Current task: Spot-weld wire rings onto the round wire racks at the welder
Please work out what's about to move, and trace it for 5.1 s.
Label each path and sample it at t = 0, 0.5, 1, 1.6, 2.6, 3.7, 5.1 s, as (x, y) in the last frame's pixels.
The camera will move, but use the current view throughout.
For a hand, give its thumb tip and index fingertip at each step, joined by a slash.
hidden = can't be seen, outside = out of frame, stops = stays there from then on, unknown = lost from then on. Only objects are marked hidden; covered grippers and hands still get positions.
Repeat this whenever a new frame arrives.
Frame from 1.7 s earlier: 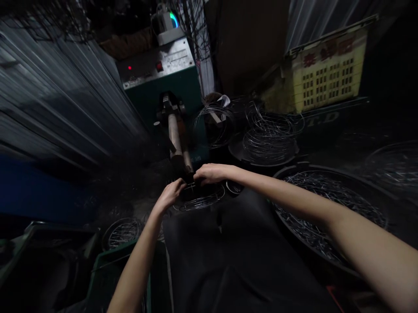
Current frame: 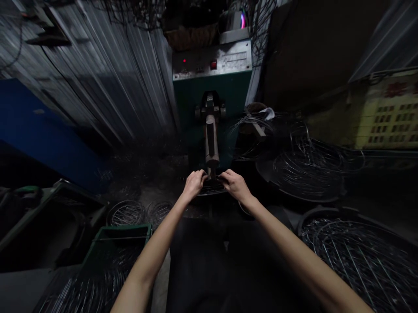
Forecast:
round wire rack with ring: (213, 185) (215, 192) (219, 188) (214, 187) (216, 189) (216, 190) (215, 198)
left hand: (206, 176)/(207, 178) (207, 175)/(207, 178) (208, 174)/(207, 177) (192, 180)/(191, 183) (193, 179)/(192, 182) (205, 177)/(204, 177) (207, 189)/(208, 189)
right hand: (219, 179)/(218, 181) (221, 176)/(219, 177) (243, 179)/(236, 177) (228, 177)/(224, 177) (225, 177)/(222, 178) (225, 177)/(222, 179) (262, 213)/(257, 209)

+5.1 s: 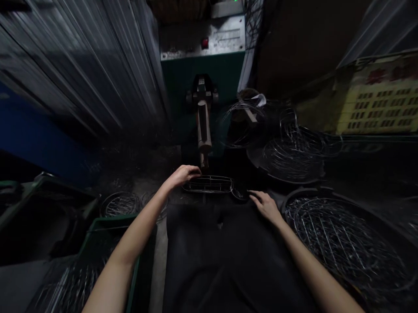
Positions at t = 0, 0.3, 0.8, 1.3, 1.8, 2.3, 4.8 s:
round wire rack with ring: (208, 184) (207, 200) (203, 208) (206, 203) (206, 178) (206, 171) (150, 200)
left hand: (201, 176)/(201, 176) (196, 185)/(196, 185) (190, 198)/(192, 199) (192, 194)/(194, 194) (195, 174)/(196, 174) (195, 167)/(197, 167) (156, 204)/(155, 198)
right hand: (251, 197)/(247, 193) (245, 203)/(244, 199) (240, 195)/(235, 192) (220, 199)/(217, 199) (219, 172)/(217, 174) (218, 164)/(216, 166) (237, 201)/(238, 201)

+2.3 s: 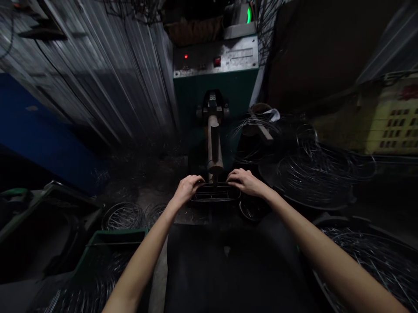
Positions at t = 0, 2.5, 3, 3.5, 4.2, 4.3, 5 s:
round wire rack with ring: (215, 192) (155, 216) hidden hidden hidden hidden (160, 222)
round wire rack with ring: hidden hidden hidden (341, 157) outside outside (236, 248)
left hand: (203, 184)/(204, 184) (158, 220)/(159, 214) (221, 251)/(223, 243) (226, 228)/(226, 223) (223, 245)/(224, 239) (219, 245)/(219, 239) (206, 233)/(194, 208)
right hand: (229, 183)/(226, 184) (250, 226)/(250, 225) (316, 175)/(319, 166) (325, 149)/(326, 148) outside outside (316, 264)/(299, 261)

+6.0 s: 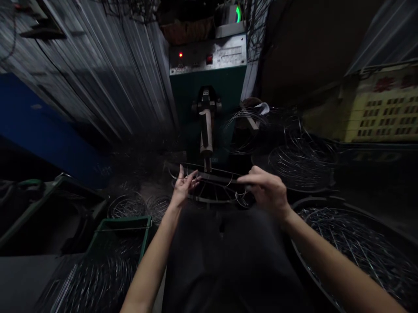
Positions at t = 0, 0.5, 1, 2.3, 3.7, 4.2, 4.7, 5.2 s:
round wire rack with ring: (208, 184) (204, 206) (207, 209) (194, 194) (190, 190) stops
left hand: (195, 177)/(184, 169) (202, 194)/(207, 183) (204, 196)/(207, 185) (193, 183)/(197, 173) (190, 181)/(185, 171) (190, 178)/(185, 168) (191, 178)/(190, 179) (187, 180)/(186, 182)
right hand: (246, 186)/(237, 185) (245, 218)/(237, 212) (237, 188)/(235, 180) (212, 165)/(214, 167) (216, 169)/(216, 170) (215, 165)/(215, 167) (225, 191)/(224, 181) (219, 173)/(219, 175)

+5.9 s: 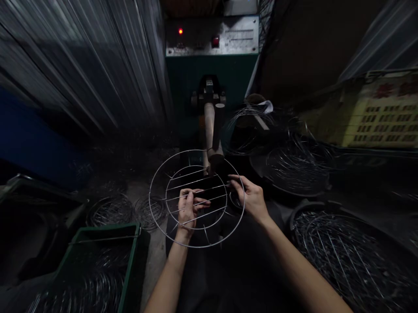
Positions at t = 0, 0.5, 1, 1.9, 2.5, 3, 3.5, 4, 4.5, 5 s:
round wire rack with ring: (197, 197) (185, 193) (192, 193) (187, 188) (191, 197) (191, 195) (191, 195) (188, 195) (189, 195) (188, 191)
left hand: (192, 190)/(192, 193) (197, 188)/(190, 188) (199, 186)/(195, 187) (203, 189)/(196, 184) (196, 190)/(202, 182) (194, 185)/(200, 177) (193, 183)/(200, 178) (192, 179)/(201, 178) (191, 178)/(200, 177) (186, 174)/(199, 177)
right hand: (234, 182)/(230, 178) (220, 175)/(216, 171) (222, 170)/(223, 172) (224, 167)/(222, 165) (227, 177)/(223, 176) (220, 168)/(221, 168) (222, 167)/(222, 165) (224, 176)/(223, 176) (222, 171)/(222, 172) (221, 168)/(221, 168)

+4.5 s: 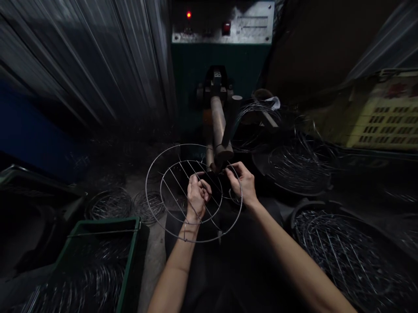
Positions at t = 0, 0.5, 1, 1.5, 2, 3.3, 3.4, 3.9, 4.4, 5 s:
left hand: (195, 175)/(204, 173) (190, 171)/(202, 174) (196, 175)/(200, 179) (192, 171)/(194, 174) (192, 171)/(193, 175) (183, 173)/(183, 175) (182, 173)/(182, 175) (185, 174)/(185, 176) (185, 174)/(184, 175) (186, 178)/(184, 180)
right hand: (227, 168)/(227, 169) (226, 164)/(226, 165) (234, 180)/(232, 176) (225, 165)/(226, 167) (228, 167)/(227, 164) (226, 167)/(225, 169) (226, 167)/(225, 169) (226, 166)/(225, 168) (224, 164)/(223, 166) (240, 185)/(236, 183)

